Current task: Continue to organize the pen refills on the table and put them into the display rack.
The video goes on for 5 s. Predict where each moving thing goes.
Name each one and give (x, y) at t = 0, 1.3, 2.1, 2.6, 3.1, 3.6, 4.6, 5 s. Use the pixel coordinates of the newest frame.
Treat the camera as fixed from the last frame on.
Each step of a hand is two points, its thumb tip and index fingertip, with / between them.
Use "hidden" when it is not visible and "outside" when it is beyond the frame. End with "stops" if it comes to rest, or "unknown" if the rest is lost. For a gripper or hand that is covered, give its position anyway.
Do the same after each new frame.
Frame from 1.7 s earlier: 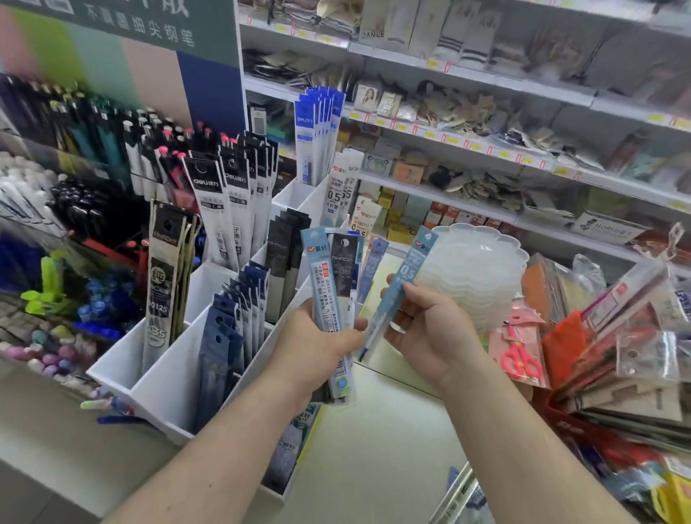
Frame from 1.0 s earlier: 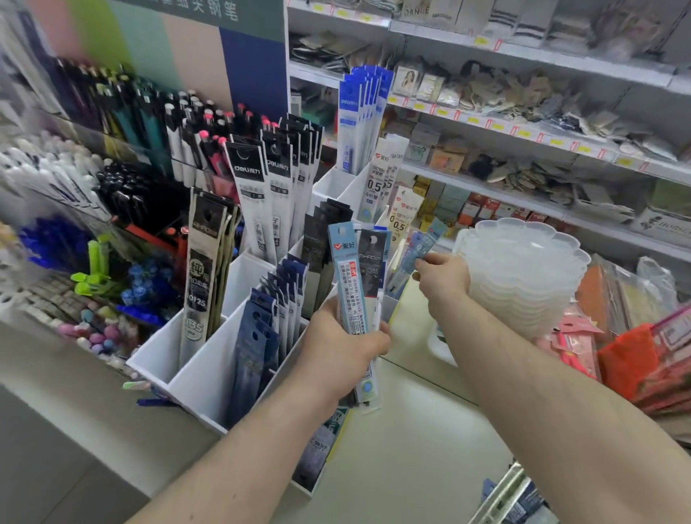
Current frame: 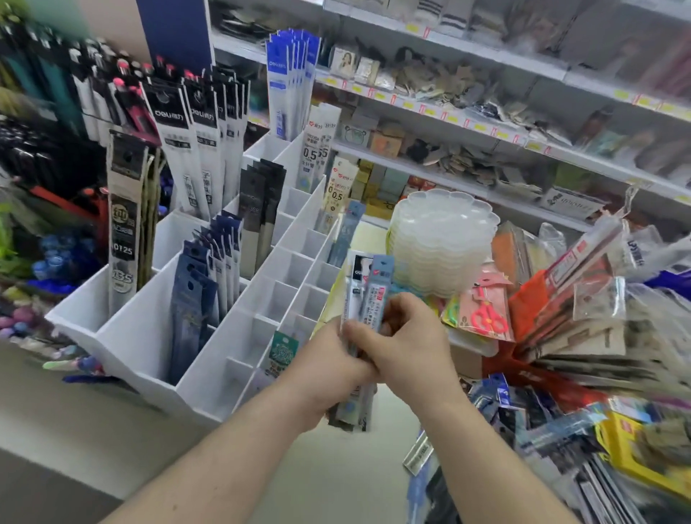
bundle of assorted pen refill packs: (354, 346) (297, 315) (259, 320) (294, 319) (328, 334) (339, 374) (372, 390) (380, 380)
light blue refill pack: (369, 330) (430, 258) (291, 200) (378, 287) (391, 366) (402, 390) (453, 367) (466, 351)
black and grey refill pack: (355, 297) (385, 275) (261, 195) (260, 223) stops
bare white pen refill: hidden hidden hidden (364, 405) (383, 414) (385, 431) (442, 403) (448, 374)
black and white Deli refill pack: hidden (319, 262) (273, 262) (305, 283) (334, 308) (339, 351) (368, 362) (378, 351)
white 0.5 refill pack: hidden (334, 293) (289, 290) (320, 294) (352, 313) (354, 357) (381, 367) (394, 362)
left hand: (383, 370)/(402, 328) (322, 336)/(313, 308) (284, 337)/(273, 315) (318, 335)/(309, 312) (345, 351)/(338, 324) (349, 397)/(356, 375) (405, 381)/(399, 388) (426, 415)/(410, 389)
right hand: (343, 323)/(367, 310) (408, 238)/(410, 239) (269, 238)/(281, 254) (350, 270)/(357, 275) (371, 381)/(389, 377) (392, 405)/(398, 409) (420, 363)/(432, 373) (432, 340)/(447, 352)

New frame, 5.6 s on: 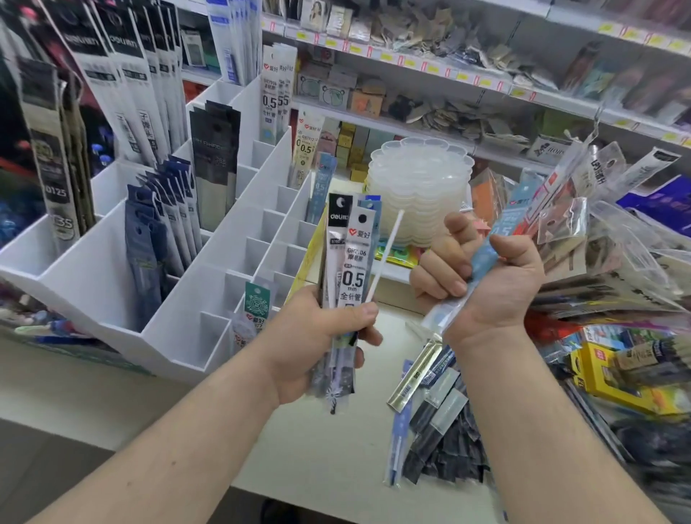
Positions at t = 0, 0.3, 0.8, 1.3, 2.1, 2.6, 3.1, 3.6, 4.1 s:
bundle of assorted pen refill packs: (343, 297) (356, 307) (354, 304) (344, 290) (322, 303) (331, 301) (340, 294) (343, 305) (336, 310)
light blue refill pack: (483, 257) (475, 258) (453, 269) (416, 290) (366, 320) (377, 317) (369, 329) (405, 279) (417, 245)
bare white pen refill: (385, 256) hidden hidden hidden hidden hidden hidden (398, 265) (398, 284)
black and white Deli refill pack: (335, 270) (348, 279) (352, 276) (347, 262) (318, 275) (332, 276) (344, 272) (339, 269) (337, 272)
white 0.5 refill pack: (353, 281) (365, 284) (366, 288) (357, 281) (333, 282) (343, 290) (354, 283) (355, 290) (350, 297)
left hand: (391, 318)/(372, 307) (395, 308)/(392, 301) (389, 328)/(376, 308) (370, 316)/(364, 299) (355, 323)/(344, 307) (355, 326)/(351, 307) (360, 318)/(354, 301) (378, 320)/(368, 318) (369, 335)/(359, 327)
right hand: (490, 240)/(452, 223) (476, 237)/(423, 210) (437, 279)/(416, 244) (374, 318)/(388, 275) (369, 343)/(357, 306) (383, 305)/(374, 312) (375, 330)/(387, 320) (407, 275)/(422, 272) (416, 259)/(430, 261)

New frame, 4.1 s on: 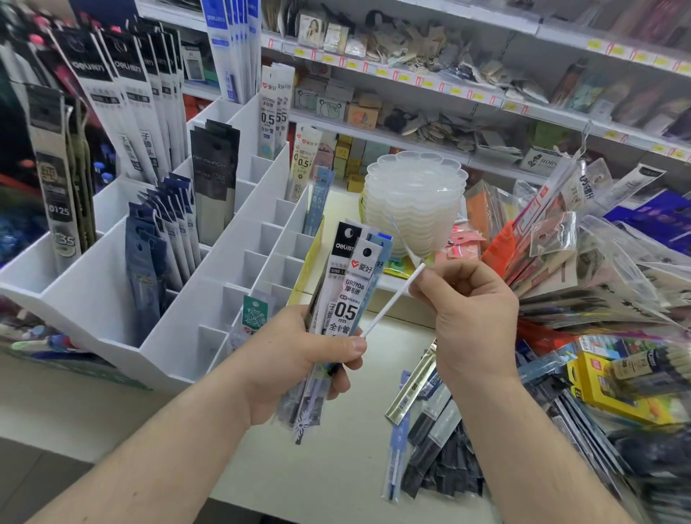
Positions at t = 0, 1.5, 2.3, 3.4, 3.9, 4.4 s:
bundle of assorted pen refill packs: (333, 324) (335, 311) (346, 308) (353, 323) (327, 322) (325, 319)
light blue refill pack: (412, 259) (380, 330) (378, 327) (359, 395) (360, 408) (354, 400)
bare white pen refill: (393, 300) (398, 320) (387, 322) hidden hidden hidden
black and white Deli refill pack: (334, 286) (331, 289) (353, 294) (357, 299) (316, 291) (314, 289)
white 0.5 refill pack: (347, 311) (345, 303) (364, 299) (369, 315) (336, 296) (333, 296)
left hand: (366, 349)/(356, 340) (360, 326)/(353, 312) (378, 346)/(365, 317) (388, 355)/(376, 338) (371, 330)/(360, 325) (374, 331)/(358, 326)
right hand: (411, 272)/(425, 275) (403, 321)/(409, 319) (400, 325)/(404, 312) (397, 310)/(398, 321) (372, 338)/(368, 327) (387, 348)/(369, 330)

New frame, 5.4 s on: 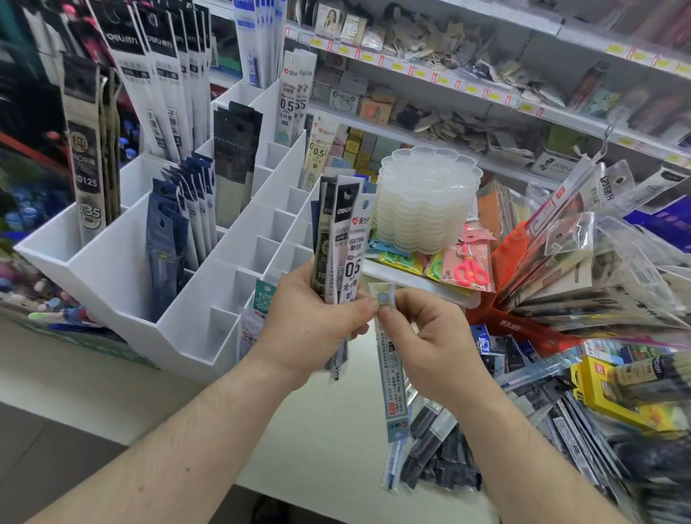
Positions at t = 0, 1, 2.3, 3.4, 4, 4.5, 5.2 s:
bundle of assorted pen refill packs: (339, 270) (336, 278) (276, 242) (350, 313) (319, 289) (162, 180) (139, 193)
light blue refill pack: (390, 362) (387, 236) (327, 182) stops
black and white Deli refill pack: (338, 243) (341, 249) (268, 213) (383, 304) (392, 271) (338, 82) (229, 80)
white 0.5 refill pack: (353, 268) (354, 270) (289, 225) (410, 292) (414, 266) (362, 94) (330, 128)
white 0.5 refill pack: hidden hidden hidden hidden (352, 255) (188, 136) (162, 147)
black and gold refill pack: hidden (322, 250) (253, 217) (349, 302) (318, 281) (161, 188) (133, 194)
left hand: (372, 305)/(361, 296) (370, 315)/(362, 281) (315, 258)/(312, 250) (376, 335)/(391, 316) (359, 305)/(342, 277) (233, 205)/(206, 176) (210, 208)/(182, 178)
right hand: (380, 305)/(373, 324) (381, 286)/(382, 261) (335, 205)/(333, 206) (373, 297)/(377, 288) (381, 262)/(378, 264) (316, 96)/(321, 108) (167, 126)/(191, 141)

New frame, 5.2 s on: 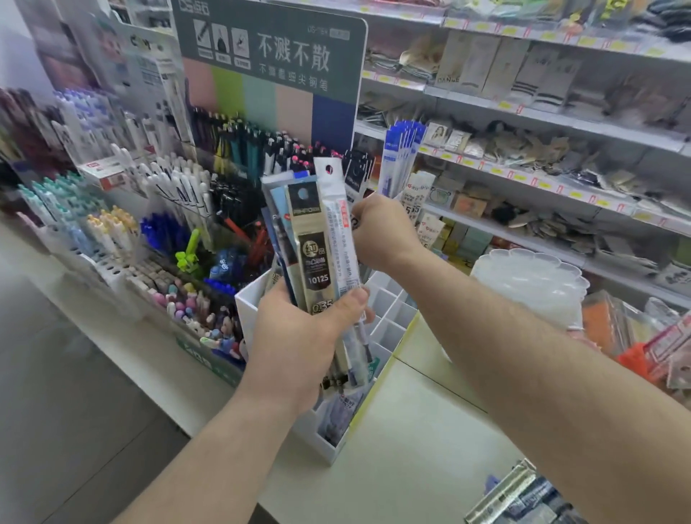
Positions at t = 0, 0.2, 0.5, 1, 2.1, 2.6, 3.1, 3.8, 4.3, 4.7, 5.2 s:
bundle of assorted pen refill packs: (322, 276) (350, 297) (373, 322) (409, 372) (201, 293) (279, 312) (388, 339) (422, 351) (423, 332) (390, 277) (380, 271)
black and white Deli refill pack: (388, 208) (368, 206) (340, 202) stops
white 0.5 refill pack: (458, 247) (449, 254) (436, 266) (473, 332) (341, 208) (402, 254) (499, 317) (518, 322) (473, 298) (492, 227) (424, 191)
white 0.5 refill pack: (342, 248) (374, 265) (399, 291) (452, 293) (336, 157) (377, 276) (463, 292) (475, 314) (462, 294) (486, 225) (419, 190)
black and gold refill pack: (317, 276) (344, 292) (369, 311) (426, 337) (291, 250) stops
light blue refill pack: hidden hidden hidden hidden (212, 274) (297, 295) (410, 326) (443, 339) (443, 316) (409, 261) (396, 259)
navy and white Deli refill pack: hidden hidden hidden hidden (231, 338) (287, 351) (384, 360) (423, 372) (419, 347) (391, 291) (383, 288)
left hand: (362, 291)/(348, 269) (394, 316)/(382, 287) (414, 333)/(408, 303) (448, 384)/(449, 369) (229, 288)/(229, 278) (306, 311)/(307, 298) (412, 341)/(414, 329) (446, 374)/(442, 343) (447, 356)/(445, 324) (412, 292)/(408, 273) (403, 278)/(395, 261)
right hand: (330, 226)/(344, 237) (349, 224)/(353, 238) (387, 264)/(396, 280) (411, 341)/(422, 333) (305, 214)/(316, 237) (360, 251)/(351, 256) (433, 324)/(444, 317) (502, 323)/(483, 313) (455, 306)/(446, 304) (478, 232)/(481, 237) (417, 195)/(414, 205)

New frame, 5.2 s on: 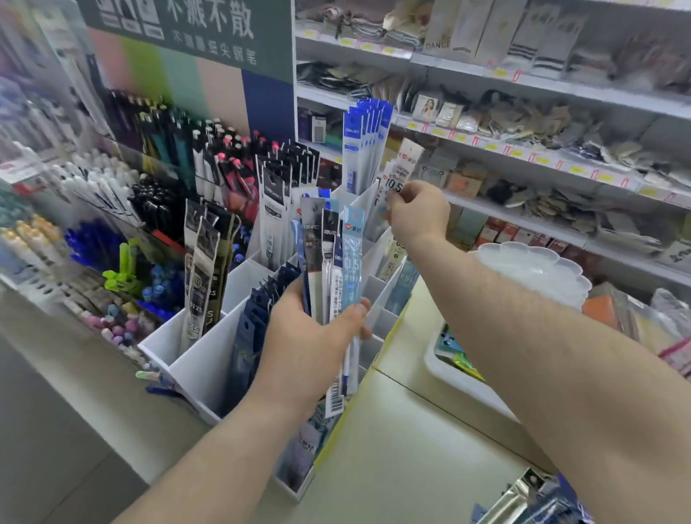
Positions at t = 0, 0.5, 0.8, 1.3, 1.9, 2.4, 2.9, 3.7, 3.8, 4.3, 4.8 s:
bundle of assorted pen refill packs: (331, 297) (354, 317) (376, 341) (401, 379) (393, 381) (398, 392) (392, 388) (268, 349) (227, 344) (184, 340) (219, 365)
white 0.5 refill pack: (395, 186) (379, 206) stops
white 0.5 refill pack: (390, 184) (375, 206) stops
light blue refill pack: (352, 281) (377, 301) (400, 331) (480, 362) (463, 389) (455, 399) (441, 401) (418, 342) (401, 332) (394, 289) (308, 304)
navy and white Deli refill pack: (336, 319) (356, 339) (378, 358) (422, 401) (412, 403) (412, 406) (420, 406) (384, 359) (368, 351) (336, 294) (288, 306)
left hand: (361, 304)/(351, 284) (385, 319)/(377, 289) (407, 343)/(412, 318) (428, 392)/(440, 371) (417, 393)/(422, 368) (430, 397)/(428, 411) (430, 382)/(431, 376) (294, 362)/(293, 380) (259, 374)/(261, 373) (215, 363)/(213, 362) (248, 370)/(249, 379)
right hand: (389, 189)/(386, 201) (385, 218)/(391, 226) (395, 297)/(397, 326) (468, 348)/(458, 349) (450, 383)/(431, 371) (438, 376)/(431, 376) (426, 374)/(413, 374) (391, 333)/(396, 331) (374, 327)/(378, 319) (345, 286)/(350, 307) (286, 335)/(291, 349)

